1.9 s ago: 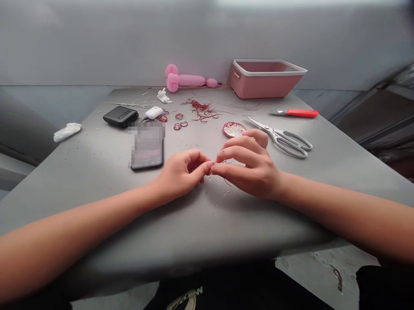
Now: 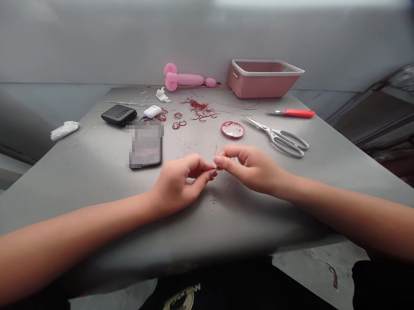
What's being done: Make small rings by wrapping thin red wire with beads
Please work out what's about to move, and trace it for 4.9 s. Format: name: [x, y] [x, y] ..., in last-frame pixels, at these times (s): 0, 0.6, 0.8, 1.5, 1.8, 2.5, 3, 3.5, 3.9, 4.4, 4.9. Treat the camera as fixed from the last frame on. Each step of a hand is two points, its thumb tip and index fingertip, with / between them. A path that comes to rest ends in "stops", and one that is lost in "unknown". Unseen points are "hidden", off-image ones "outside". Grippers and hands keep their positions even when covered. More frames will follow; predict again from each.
thin red wire with small ring: [216, 166] [218, 171] [216, 171] [214, 179] [220, 175] [221, 177] [223, 173] [224, 181] [220, 191] [225, 195] [223, 182]
left hand: [213, 174]/[211, 176] [210, 172]/[209, 174] [206, 168]/[207, 171] [206, 173]/[202, 178] [208, 173]/[205, 178] [209, 177]/[208, 180] [210, 168]/[211, 174] [213, 177]/[208, 185] [204, 185]/[201, 193] [211, 189]/[207, 195] [213, 180]/[208, 186]
right hand: [213, 159]/[218, 171] [218, 163]/[217, 172] [213, 170]/[214, 180] [217, 176]/[216, 184] [211, 163]/[217, 171] [209, 167]/[217, 179] [218, 164]/[213, 145] [223, 168]/[219, 174] [219, 180]/[222, 184] [219, 181]/[220, 187] [219, 167]/[217, 175]

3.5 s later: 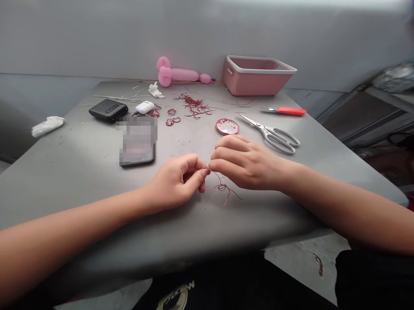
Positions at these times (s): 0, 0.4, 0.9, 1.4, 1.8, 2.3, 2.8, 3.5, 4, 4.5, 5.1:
thin red wire with small ring: [218, 178] [215, 189] [220, 192] [218, 180] [214, 168] [208, 149] [207, 149] [211, 150] [209, 146] [214, 158] [213, 166]
left hand: [207, 174]/[202, 183] [199, 183]/[196, 191] [206, 187]/[201, 193] [207, 178]/[202, 184] [200, 168]/[199, 172] [194, 133]/[193, 132] [157, 138]/[138, 117] [212, 151]/[208, 157] [208, 148]/[206, 156] [215, 156]/[212, 164] [206, 159]/[202, 167]
right hand: [217, 166]/[214, 171] [214, 178]/[217, 182] [213, 178]/[215, 185] [213, 164]/[211, 172] [212, 156]/[212, 158] [212, 146]/[212, 157] [212, 146]/[214, 157] [210, 149]/[214, 160] [217, 147]/[211, 144] [217, 150]/[210, 155] [210, 163]/[209, 160]

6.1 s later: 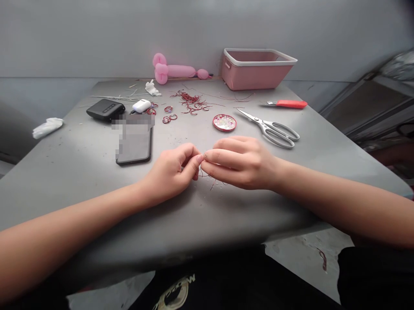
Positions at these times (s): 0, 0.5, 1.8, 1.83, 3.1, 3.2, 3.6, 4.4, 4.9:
thin red wire with small ring: [206, 170] [205, 165] [207, 171] [207, 171] [216, 170] [214, 171] [208, 152] [212, 162] [209, 165]
left hand: [202, 159]/[195, 171] [201, 155]/[197, 165] [201, 160]/[198, 163] [201, 159]/[198, 163] [201, 166]/[198, 176] [202, 168]/[198, 178] [199, 155]/[197, 161] [198, 155]/[196, 163] [198, 159]/[195, 165]
right hand: [208, 165]/[209, 172] [210, 159]/[206, 160] [202, 168]/[203, 170] [202, 167]/[203, 169] [199, 163]/[203, 167] [200, 160]/[207, 168] [209, 149]/[211, 145] [203, 158]/[204, 160] [204, 165]/[205, 160]

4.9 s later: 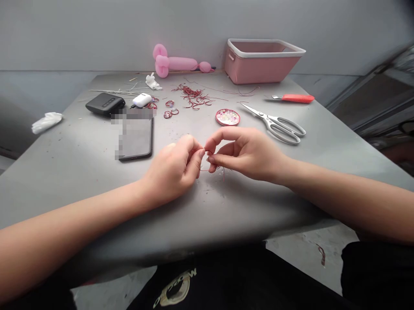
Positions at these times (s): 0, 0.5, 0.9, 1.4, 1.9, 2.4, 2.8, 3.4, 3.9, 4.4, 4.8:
thin red wire with small ring: [212, 161] [210, 167] [221, 165] [222, 165] [219, 166] [211, 150] [213, 155] [212, 161] [215, 162] [223, 173] [227, 177]
left hand: [201, 155]/[198, 160] [205, 156]/[202, 164] [207, 155]/[205, 161] [208, 159]/[205, 165] [205, 160]/[204, 167] [198, 148]/[197, 155] [204, 153]/[204, 159] [202, 155]/[203, 160] [202, 156]/[202, 164] [209, 166]/[207, 174] [209, 171]/[217, 180]
right hand: [208, 161]/[209, 155] [214, 157]/[213, 164] [213, 146]/[220, 153] [205, 151]/[215, 159] [208, 157]/[212, 163] [209, 148]/[212, 137] [213, 148]/[209, 146] [210, 159]/[211, 161] [212, 154]/[211, 158] [213, 166]/[218, 172] [217, 154]/[231, 178]

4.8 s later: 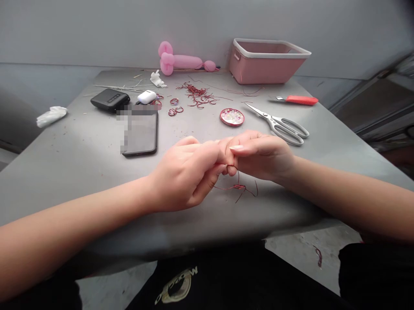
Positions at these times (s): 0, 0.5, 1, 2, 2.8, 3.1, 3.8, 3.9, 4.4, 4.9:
thin red wire with small ring: [235, 174] [220, 148] [219, 155] [218, 160] [227, 158] [227, 162] [234, 165] [233, 165] [227, 162] [236, 167]
left hand: [217, 167]/[225, 176] [207, 146]/[206, 153] [213, 152]/[211, 158] [212, 153]/[209, 160] [211, 149]/[210, 156] [216, 154]/[218, 165] [222, 153]/[218, 166] [222, 153]/[217, 165] [218, 156]/[216, 163] [228, 154]/[227, 165]
right hand: [227, 150]/[239, 175] [226, 137]/[226, 128] [219, 149]/[209, 149] [217, 154]/[217, 160] [221, 147]/[225, 153] [222, 152]/[227, 158] [237, 151]/[239, 166] [235, 153]/[240, 169] [231, 149]/[247, 154] [231, 144]/[245, 145]

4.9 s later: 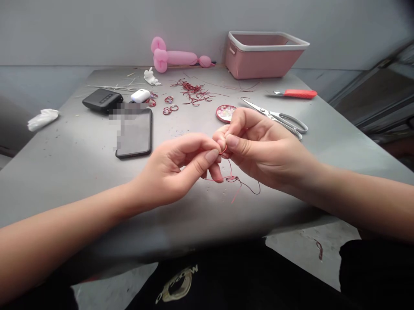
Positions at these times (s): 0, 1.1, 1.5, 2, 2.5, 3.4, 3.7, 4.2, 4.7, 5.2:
thin red wire with small ring: [229, 168] [227, 166] [225, 169] [234, 177] [230, 176] [224, 173] [213, 153] [215, 158] [212, 162] [216, 168]
left hand: [221, 154]/[220, 165] [215, 149]/[216, 165] [218, 152]/[217, 163] [221, 161]/[224, 178] [219, 160]/[223, 174] [212, 167]/[212, 174] [208, 149]/[201, 151] [213, 154]/[204, 160] [204, 155]/[200, 164] [210, 160]/[203, 171]
right hand: [222, 144]/[239, 144] [236, 151]/[238, 173] [219, 153]/[236, 152] [223, 148]/[244, 148] [219, 148]/[239, 147] [212, 162]/[226, 174] [212, 153]/[210, 142] [214, 148]/[213, 157] [208, 161]/[210, 160] [213, 158]/[215, 167]

